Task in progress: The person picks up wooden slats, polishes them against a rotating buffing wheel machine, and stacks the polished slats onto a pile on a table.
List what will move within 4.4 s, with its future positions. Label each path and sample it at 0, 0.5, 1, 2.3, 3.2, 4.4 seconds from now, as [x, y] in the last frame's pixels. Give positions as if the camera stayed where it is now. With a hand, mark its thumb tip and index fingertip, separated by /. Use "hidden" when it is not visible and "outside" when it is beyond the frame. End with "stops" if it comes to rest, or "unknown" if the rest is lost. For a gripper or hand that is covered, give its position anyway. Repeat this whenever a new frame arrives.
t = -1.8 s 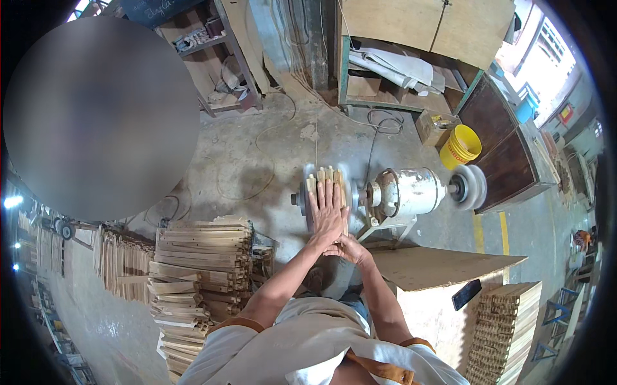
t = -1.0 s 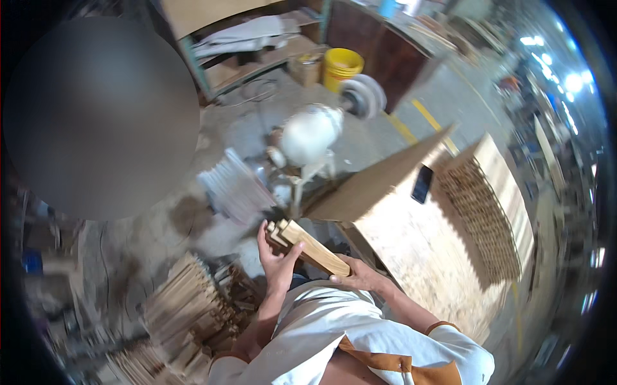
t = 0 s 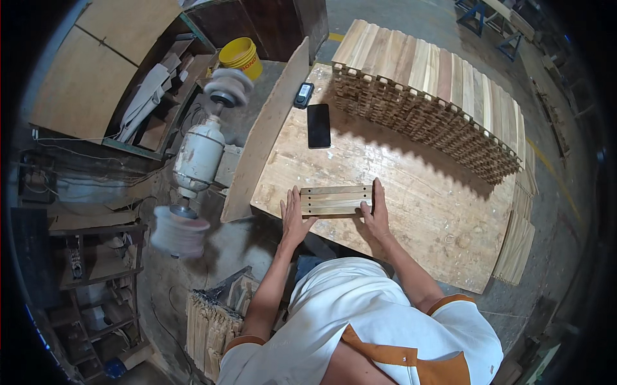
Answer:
bundle of wooden slats: [336, 201] [339, 200] [256, 223] [183, 237] stops
left hand: [316, 218]/[295, 188] [338, 216]/[337, 181] [234, 265]/[249, 217] [177, 223]/[161, 221] [171, 213]/[157, 217] [174, 218]/[161, 223]
right hand: [362, 202]/[378, 180] [390, 205]/[401, 189] [279, 262]/[266, 240] [197, 244]/[201, 247] [187, 236]/[191, 248] [194, 242]/[200, 244]

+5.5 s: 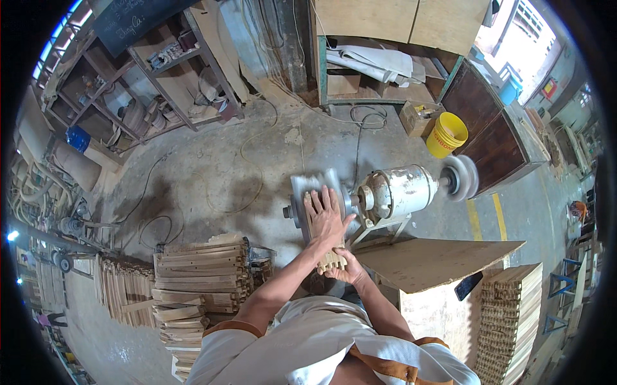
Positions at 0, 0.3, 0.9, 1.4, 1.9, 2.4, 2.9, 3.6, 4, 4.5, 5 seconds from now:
bundle of wooden slats: [325, 230] [320, 221] [323, 230] [321, 218] [322, 214] [323, 226] [333, 255] [431, 368] stops
left hand: [353, 216]/[331, 190] [343, 207]/[326, 182] [340, 214]/[326, 190] [335, 199]/[321, 177] [330, 195]/[319, 174] [339, 208]/[325, 185] [334, 236]/[306, 210] [418, 359]/[438, 343] stops
right hand: [338, 249]/[319, 253] [330, 239]/[318, 245] [330, 250]/[322, 252] [330, 236]/[317, 238] [325, 233]/[317, 235] [329, 247]/[318, 247] [332, 289]/[333, 278] [423, 384]/[441, 375] [435, 384]/[447, 383] stops

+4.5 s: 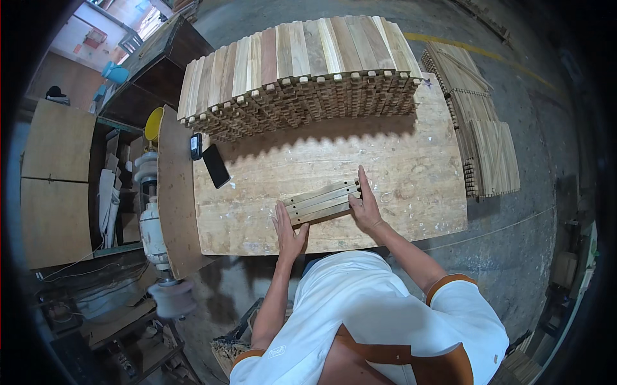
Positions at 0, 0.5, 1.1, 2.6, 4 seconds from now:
bundle of wooden slats: [322, 203] [323, 203] [324, 203] [406, 64] hidden
left hand: [307, 224]/[280, 203] [306, 227]/[279, 206] [282, 296]/[278, 290] [215, 259]/[223, 258] [354, 317]/[360, 311]
right hand: [349, 196]/[363, 168] [347, 203]/[366, 169] [331, 215]/[315, 195] [409, 64]/[407, 74] unknown

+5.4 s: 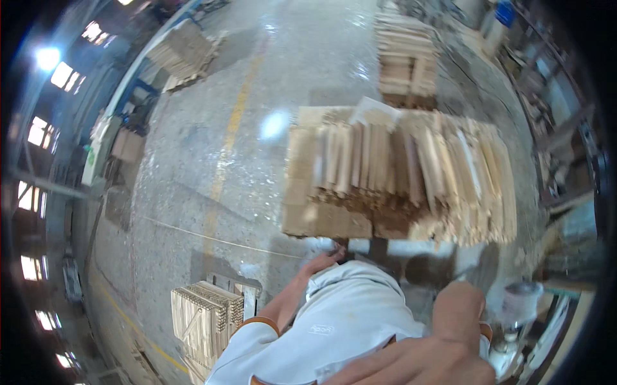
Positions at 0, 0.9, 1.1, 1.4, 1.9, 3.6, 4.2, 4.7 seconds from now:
bundle of wooden slats: hidden [372, 155] [372, 155] [373, 155] [372, 153] [429, 383] outside outside
left hand: [343, 253]/[340, 253] [335, 215]/[345, 217] [349, 202]/[359, 202] [352, 198]/[361, 196] [363, 204]/[374, 201] [426, 284]/[421, 280] [451, 261]/[447, 252] [437, 264]/[433, 256]
right hand: outside [369, 152]/[386, 142] [369, 175]/[395, 164] [359, 177]/[394, 157] [366, 175]/[400, 150] [417, 371]/outside outside outside

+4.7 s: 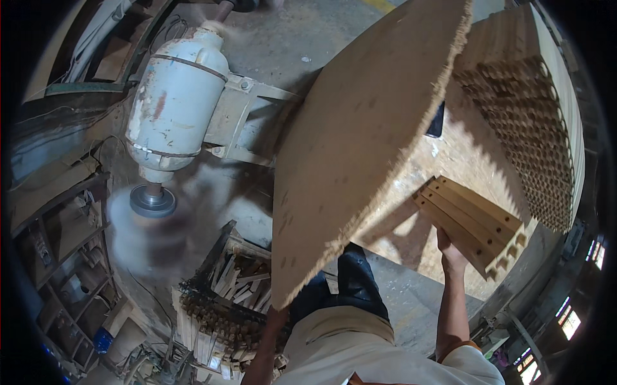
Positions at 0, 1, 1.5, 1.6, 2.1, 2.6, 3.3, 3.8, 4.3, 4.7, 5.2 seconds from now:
bundle of wooden slats: [468, 223] [431, 311] [192, 353] [189, 340] [143, 281] [148, 273] [143, 269] [154, 269] [140, 265] [153, 265] [157, 264]
left hand: [287, 301]/[286, 299] [375, 343]/[359, 298] [179, 344]/[190, 284] [176, 327]/[193, 275] [165, 266]/[135, 262] [148, 225]/[115, 231] [143, 222]/[114, 226] [155, 228]/[124, 232] [137, 219]/[113, 220] [153, 228]/[123, 232] [153, 232]/[126, 231]
right hand: [436, 227]/[445, 214] [396, 336]/[415, 280] [239, 341]/[231, 333] [230, 328]/[226, 328] [182, 263]/[188, 263] [181, 256]/[187, 257] [176, 251]/[184, 255] [193, 255]/[198, 248] [168, 254]/[175, 246] [190, 258]/[198, 250] [187, 265]/[198, 260]

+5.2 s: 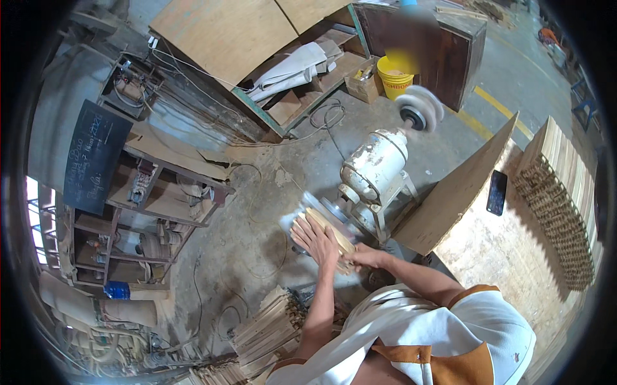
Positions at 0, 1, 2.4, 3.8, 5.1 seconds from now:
left hand: [326, 226]/[306, 215] [338, 232]/[314, 222] [348, 239]/[320, 229] [326, 222]/[301, 213] [341, 225]/[310, 219]
right hand: [338, 256]/[342, 261] [351, 264]/[350, 268] [353, 266]/[352, 268] [335, 249]/[334, 253] [345, 251]/[337, 264]

